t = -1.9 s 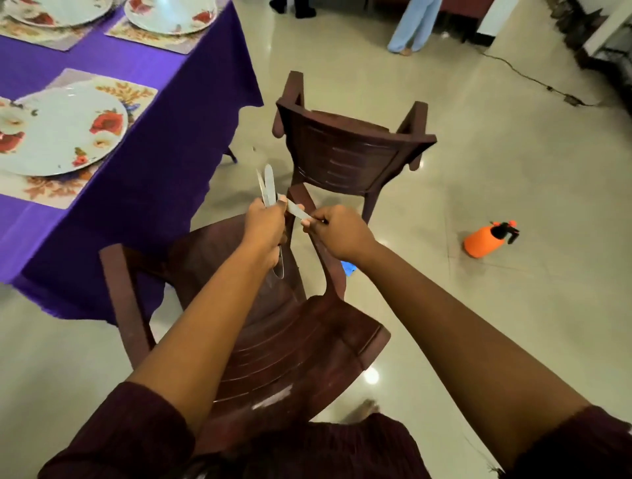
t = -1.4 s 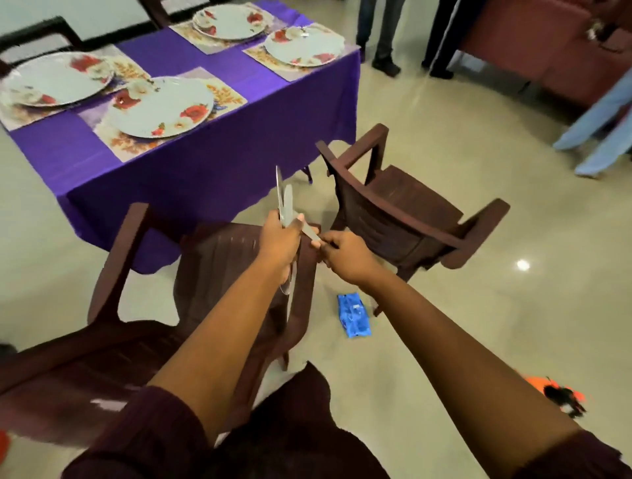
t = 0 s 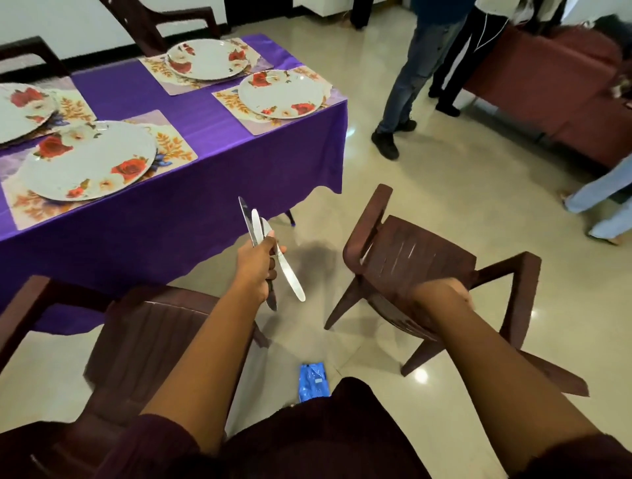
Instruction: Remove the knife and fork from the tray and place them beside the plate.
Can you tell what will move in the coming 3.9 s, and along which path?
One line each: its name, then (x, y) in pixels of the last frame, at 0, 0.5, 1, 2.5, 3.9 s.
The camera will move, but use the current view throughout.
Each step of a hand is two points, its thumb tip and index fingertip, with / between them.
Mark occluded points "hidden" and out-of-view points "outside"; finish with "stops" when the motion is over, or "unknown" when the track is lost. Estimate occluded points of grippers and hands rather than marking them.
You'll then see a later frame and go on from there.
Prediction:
silver table knife: (286, 267) (292, 227) (260, 162) (43, 116) (147, 114)
silver table knife: (259, 233) (260, 204) (236, 153) (26, 116) (137, 117)
silver table knife: (251, 231) (253, 204) (232, 156) (19, 116) (131, 114)
brown plastic armchair: (425, 286) (438, 286) stops
left hand: (273, 237)/(274, 244) (270, 206)/(270, 211) (247, 156)/(247, 159) (41, 116)/(44, 121) (150, 120)/(148, 128)
right hand: (436, 327)/(437, 318) (328, 222)/(332, 234) (268, 166)/(268, 172) (55, 127)/(57, 133) (149, 105)/(146, 104)

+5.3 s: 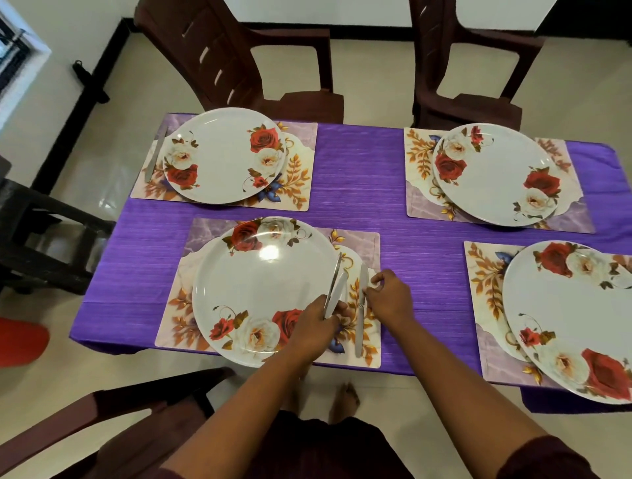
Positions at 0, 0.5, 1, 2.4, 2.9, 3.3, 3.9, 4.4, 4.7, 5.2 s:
silver table knife: (336, 298) (329, 291) (348, 309) (625, 357) outside outside outside outside outside outside
silver table knife: (331, 292) (323, 286) (337, 282) (618, 313) outside outside outside outside outside outside
left hand: (341, 312)/(337, 303) (332, 296)/(337, 299) (349, 284)/(364, 280) outside outside outside outside outside outside outside
right hand: (365, 287)/(372, 280) (356, 310)/(371, 275) (378, 280)/(375, 288) outside outside outside outside outside outside outside

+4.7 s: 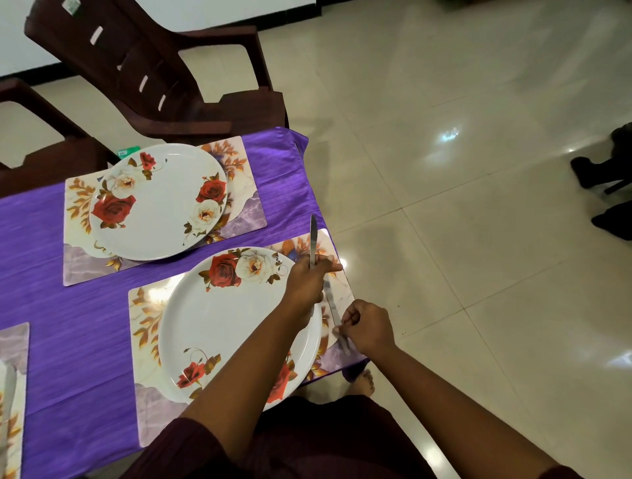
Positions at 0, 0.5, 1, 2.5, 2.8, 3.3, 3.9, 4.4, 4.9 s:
silver table knife: (313, 247) (361, 234) (468, 190) (306, 12) (280, 42) (196, 80) (152, 104) (147, 115) (48, 153)
left hand: (329, 259)/(331, 264) (376, 235)/(376, 218) (459, 189)/(455, 183) (287, 42)/(278, 48) (265, 83)/(261, 91) (190, 134)/(189, 143) (159, 169)/(163, 187) (158, 180)/(156, 195) (58, 221)/(46, 235)
right hand: (337, 325)/(344, 322) (383, 257)/(382, 270) (484, 211)/(478, 220) (308, 36)/(315, 37) (279, 70)/(287, 68) (197, 101)/(202, 103) (146, 120)/(148, 123) (139, 135)/(144, 136) (78, 164)/(77, 168)

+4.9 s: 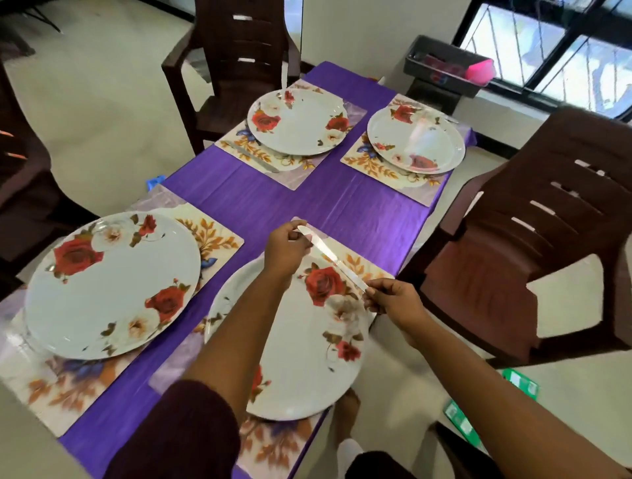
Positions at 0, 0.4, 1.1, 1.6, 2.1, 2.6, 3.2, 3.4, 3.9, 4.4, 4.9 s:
silver table knife: (336, 260) (350, 248) (350, 255) (374, 251) (374, 251) (374, 251) (374, 251) (374, 251) hidden hidden hidden
left hand: (307, 236)/(306, 223) (313, 235)/(308, 229) (311, 237)/(304, 231) (334, 222)/(327, 215) (354, 259)/(320, 228) (358, 256)/(320, 230) (440, 216)/(411, 193) (496, 226)/(473, 199) outside/(626, 202) outside outside
right hand: (370, 291)/(366, 287) (369, 283)/(370, 275) (363, 287)/(366, 279) (396, 264)/(397, 260) (403, 272)/(403, 269) (410, 272)/(411, 269) (484, 263)/(484, 258) (544, 270)/(548, 264) outside outside outside

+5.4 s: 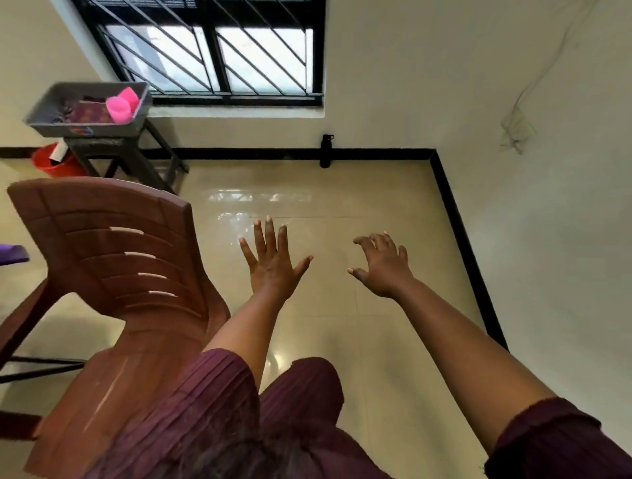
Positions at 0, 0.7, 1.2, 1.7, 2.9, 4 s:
left hand: (308, 252)/(278, 221) (246, 130)/(219, 120) (182, 88)/(154, 87) (98, 97)/(75, 103) (11, 87)/(7, 92) (52, 121)/(53, 119)
right hand: (349, 262)/(355, 235) (292, 127)/(291, 115) (218, 80)/(214, 73) (134, 83)/(129, 81) (41, 89)/(47, 94) (57, 121)/(55, 120)

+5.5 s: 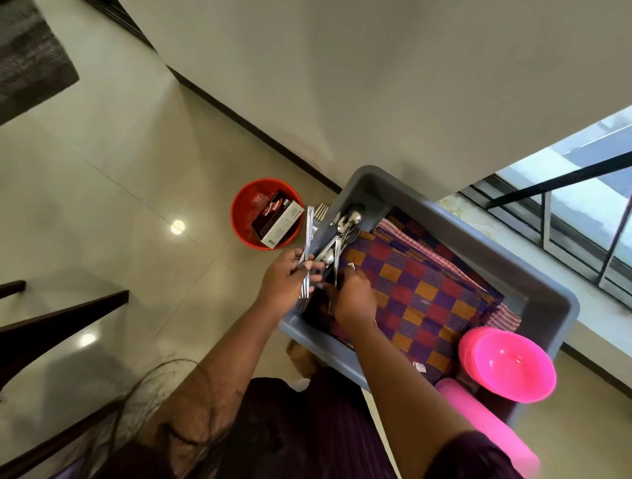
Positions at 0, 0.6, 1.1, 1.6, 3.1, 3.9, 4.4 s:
bunch of silver forks: (309, 249) (290, 258) (255, 305) outside outside outside outside
silver fork: (338, 259) (366, 235) (329, 275) (86, 368) outside outside outside
left hand: (309, 262)/(312, 255) (292, 272)/(296, 268) (259, 324)/(263, 316) outside/(89, 474) outside outside outside
right hand: (330, 285)/(341, 276) (347, 244)/(350, 248) (309, 288)/(306, 295) (65, 433)/(65, 438) outside outside outside

